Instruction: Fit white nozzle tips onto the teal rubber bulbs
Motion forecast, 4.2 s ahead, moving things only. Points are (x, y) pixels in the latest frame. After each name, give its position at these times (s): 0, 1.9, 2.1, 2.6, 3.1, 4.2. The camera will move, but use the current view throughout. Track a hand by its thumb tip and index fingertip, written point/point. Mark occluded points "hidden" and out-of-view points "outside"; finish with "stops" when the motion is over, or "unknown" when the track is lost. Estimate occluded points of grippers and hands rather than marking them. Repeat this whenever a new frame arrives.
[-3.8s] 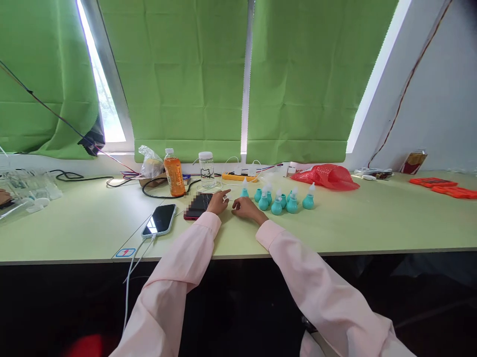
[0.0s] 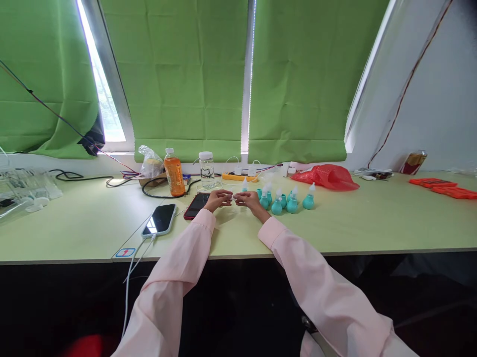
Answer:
teal rubber bulb: (259, 194) (242, 197) (234, 201) (227, 207) stops
translucent nozzle base: (232, 198) (223, 193) (222, 193) (223, 193) (226, 198) (229, 201)
left hand: (231, 194)/(233, 193) (224, 189)/(225, 188) (223, 188)/(223, 187) (224, 188)/(225, 187) (227, 190)/(224, 185) (228, 208)/(228, 203)
right hand: (235, 194)/(234, 193) (243, 196)/(237, 197) (238, 197)/(233, 198) (230, 200)/(229, 201) (228, 198)/(230, 198) (231, 194)/(234, 193)

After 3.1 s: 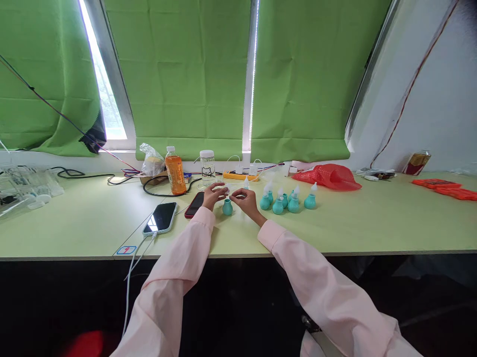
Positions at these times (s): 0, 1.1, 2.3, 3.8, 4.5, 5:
left hand: (228, 189)/(226, 184) (229, 207)/(229, 202) (234, 207)/(234, 205) (235, 205)/(230, 207) (231, 197)/(231, 199) (231, 195)/(232, 194)
right hand: (230, 196)/(232, 196) (232, 193)/(235, 192) (232, 195)/(233, 196) (230, 194)/(231, 196) (238, 189)/(235, 190) unknown

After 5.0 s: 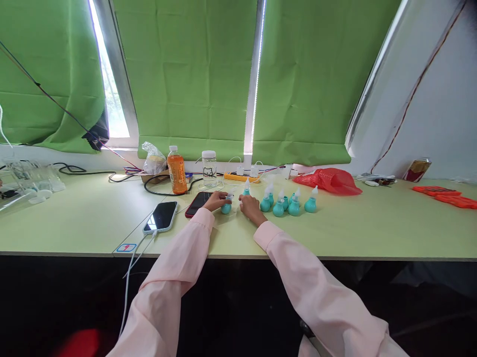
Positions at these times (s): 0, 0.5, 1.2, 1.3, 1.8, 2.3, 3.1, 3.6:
white nozzle tip: hidden (240, 203) (235, 194) (234, 195) (234, 196) (235, 196) (236, 200) (235, 194)
left hand: (232, 196)/(233, 195) (232, 198)/(231, 194) (236, 200)/(235, 202) (237, 201)/(235, 203) (236, 201)/(231, 207) (235, 200)/(229, 200) (233, 205)/(230, 200) (238, 199)/(235, 193)

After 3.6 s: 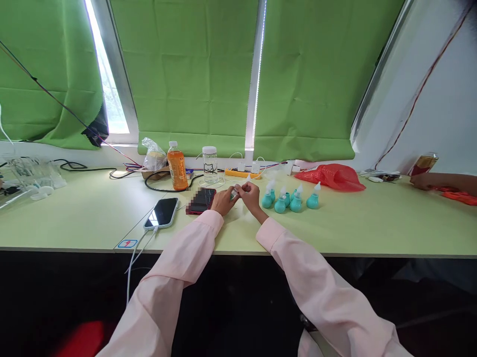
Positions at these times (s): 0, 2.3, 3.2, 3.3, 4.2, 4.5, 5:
translucent nozzle base: (233, 193) (254, 187) stops
white nozzle tip: (236, 190) (255, 182) stops
translucent nozzle base: hidden hidden (236, 207) (236, 207) (244, 214) stops
left hand: (240, 195)/(236, 189) (214, 180)/(211, 181) (231, 200)/(234, 203) (232, 199)/(235, 201) (236, 208)/(240, 208) (237, 205)/(239, 205) (241, 205)/(242, 204)

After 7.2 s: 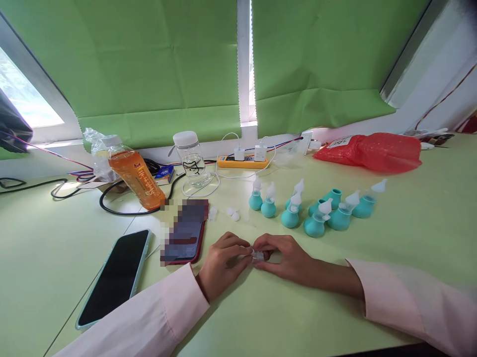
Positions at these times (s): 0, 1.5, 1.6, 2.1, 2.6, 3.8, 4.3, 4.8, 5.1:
teal bulb with white nozzle: (315, 225) (315, 225) (315, 225) (315, 225) (315, 225) (319, 216) (312, 192) stops
left hand: (253, 256)/(259, 256) (248, 254)/(250, 230) (248, 253)/(252, 224) (250, 259)/(254, 246) (253, 262)/(253, 251) (253, 265)/(255, 254) stops
right hand: (256, 264)/(255, 254) (255, 262)/(249, 255) (255, 262)/(248, 257) (255, 262)/(251, 256) (303, 207)/(300, 203) (342, 196)/(336, 189) (315, 172)/(319, 172) (328, 197)/(330, 193) (324, 203)/(321, 201)

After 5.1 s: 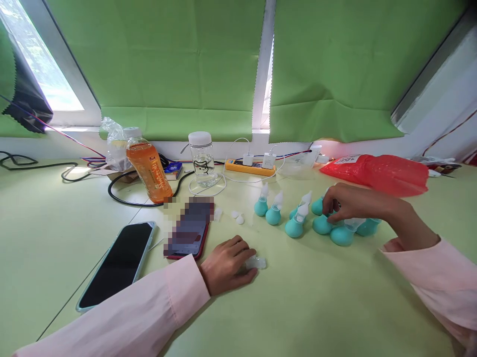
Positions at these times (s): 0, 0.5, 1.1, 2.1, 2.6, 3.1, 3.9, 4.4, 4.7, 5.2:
smartphone in light blue case: (118, 264) (118, 264) (118, 264) (118, 264) (118, 264) (120, 267) (132, 241) stops
translucent nozzle base: (256, 263) (254, 248) (248, 247) (252, 257) (253, 256) (255, 255) (266, 254) (269, 249) (279, 246) (284, 242)
teal rubber bulb: (322, 225) (305, 258) (271, 249) (271, 257) (273, 259) (275, 261) (288, 261) (290, 259) (297, 258) (300, 254)
small white nozzle piece: (240, 219) (240, 219) (240, 219) (240, 219) (240, 219) (240, 219) hidden hidden (254, 238) (252, 237)
left hand: (256, 269)/(259, 258) (250, 255)/(256, 242) (241, 254)/(245, 244) (252, 261)/(257, 255) (255, 277)/(261, 241) (105, 294)/(105, 255) (249, 228)/(252, 221) (257, 237)/(255, 239) (265, 236)/(268, 238) (258, 236)/(264, 238)
right hand: (330, 216)/(327, 214) (314, 255)/(316, 257) (261, 257)/(261, 244) (258, 276)/(255, 260) (257, 271)/(254, 260) (256, 268)/(259, 264) (268, 267)/(268, 254) (269, 262)/(272, 259) (282, 258)/(276, 246) (283, 254)/(281, 242)

